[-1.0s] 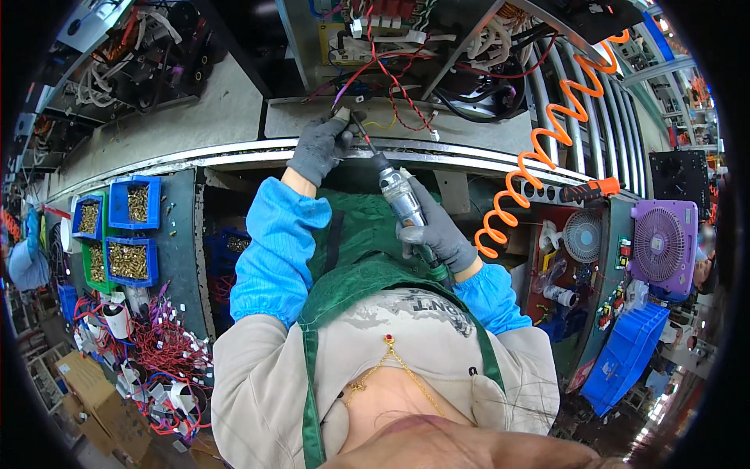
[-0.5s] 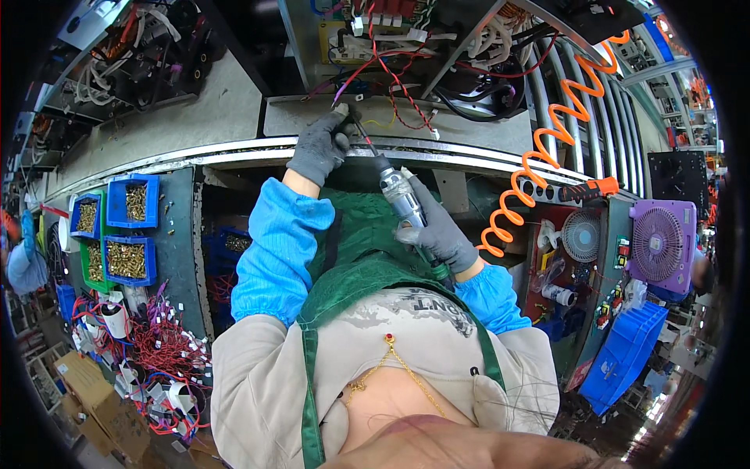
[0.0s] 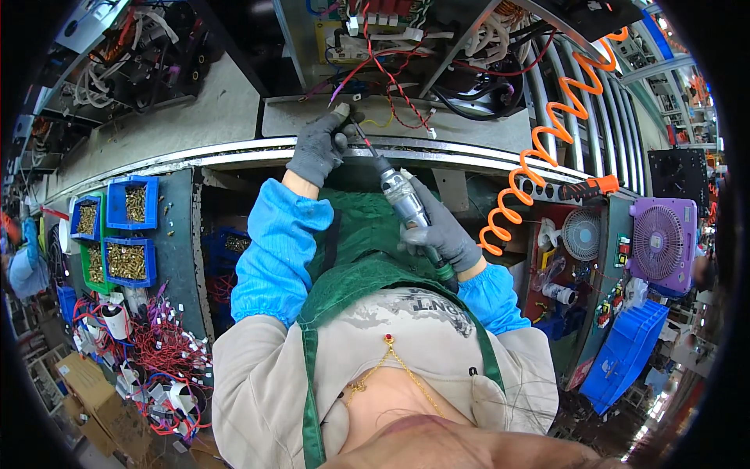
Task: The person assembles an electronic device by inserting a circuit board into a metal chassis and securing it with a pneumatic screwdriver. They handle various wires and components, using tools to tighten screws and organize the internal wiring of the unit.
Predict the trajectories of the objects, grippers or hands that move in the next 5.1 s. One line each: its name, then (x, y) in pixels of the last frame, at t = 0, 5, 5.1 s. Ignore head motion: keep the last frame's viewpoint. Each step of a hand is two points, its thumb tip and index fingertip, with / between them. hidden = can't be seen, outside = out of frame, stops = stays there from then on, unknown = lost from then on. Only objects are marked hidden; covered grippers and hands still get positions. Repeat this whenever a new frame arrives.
silver pneumatic screwdriver: (404, 200) (382, 167) (386, 172)
thin yellow wire with ring terminal: (380, 123) (377, 79) (377, 79)
right hand: (409, 240)/(405, 177) (381, 172)/(388, 140) (386, 185)/(389, 153)

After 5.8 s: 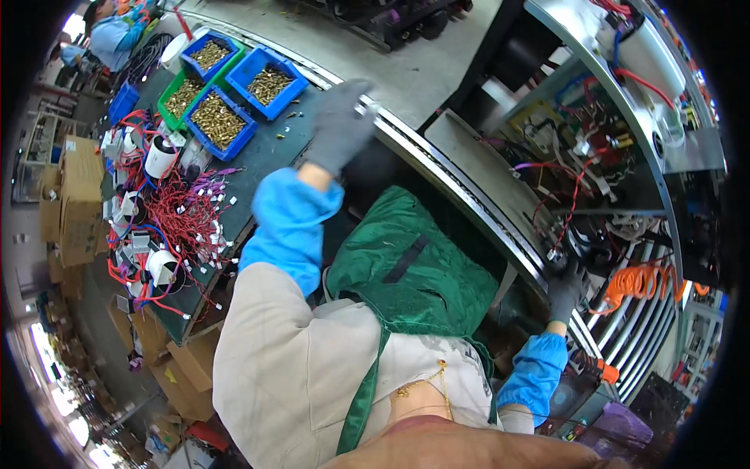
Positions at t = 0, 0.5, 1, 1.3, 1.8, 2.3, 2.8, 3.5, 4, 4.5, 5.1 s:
silver pneumatic screwdriver: (558, 260) (557, 256) (558, 254) (559, 256) (560, 256) (571, 274) stops
metal chassis with circuit boards: (592, 135) (592, 135) (592, 135) (592, 135) (592, 135) (592, 135) (592, 135) (592, 135) (574, 141) (590, 157) (590, 157)
small component with purple-sleeved leads: hidden hidden hidden (220, 180) (220, 180) (296, 170) (418, 165) (517, 192) (509, 213) (503, 211) (481, 199)
left hand: (373, 106)/(366, 84) (221, 106)/(215, 99) (207, 109)/(207, 103) (209, 107)/(210, 101) (204, 153)/(205, 151) (236, 168)/(238, 164) (393, 142)/(395, 143) (492, 185)/(503, 177) (463, 110)/(458, 80) (487, 196)/(486, 200) (468, 196)/(467, 191)
right hand: (552, 270)/(573, 256) (554, 271)/(577, 257) (562, 272)/(579, 256) (564, 273)/(580, 257) (566, 275)/(580, 256) (558, 277)/(571, 263) (472, 237)/(481, 216) (530, 208)/(533, 205) (523, 225)/(518, 219) (521, 223)/(511, 216) (497, 200)/(498, 193)

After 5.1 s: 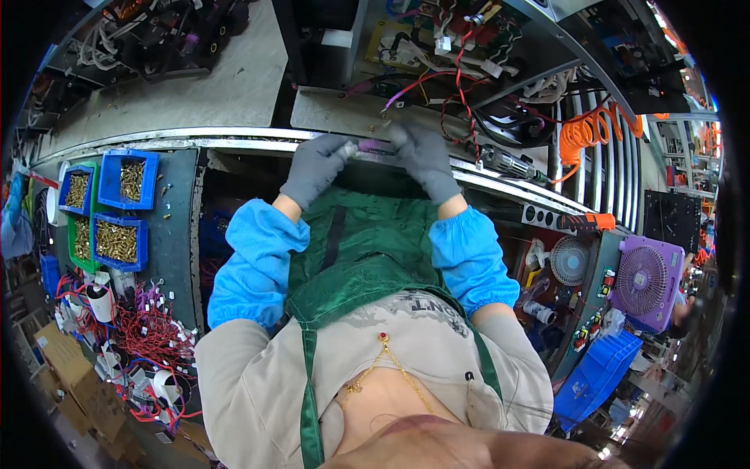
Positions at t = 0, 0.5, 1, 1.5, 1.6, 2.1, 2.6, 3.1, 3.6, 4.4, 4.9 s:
small component with purple-sleeved leads: (371, 145) (352, 139) (368, 144) (365, 145) (366, 147) (367, 137) (367, 129) (377, 123) (378, 119) (373, 115) (377, 128)
left hand: (356, 152)/(354, 147) (340, 141)/(339, 135) (355, 137)/(352, 134) (363, 149)/(362, 137) (366, 150)/(364, 138) (361, 141)/(359, 132) (370, 131)/(366, 132) (380, 126)/(377, 117) (376, 121)/(374, 112) (379, 119)/(379, 113) (374, 124)/(377, 121)
right hand: (387, 137)/(385, 129) (378, 131)/(374, 124) (391, 141)/(392, 129) (373, 140)/(383, 127) (373, 140)/(383, 127) (382, 125)/(383, 122) (427, 96)/(433, 93) (390, 126)/(392, 116) (389, 122)/(390, 114) (409, 96)/(408, 91) (399, 100)/(398, 94)

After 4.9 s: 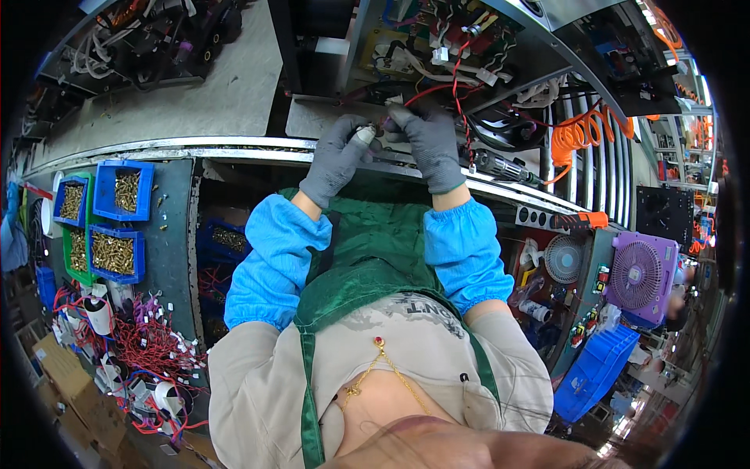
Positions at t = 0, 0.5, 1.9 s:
red wire with purple sleeve: (427, 91) (432, 105) (418, 104)

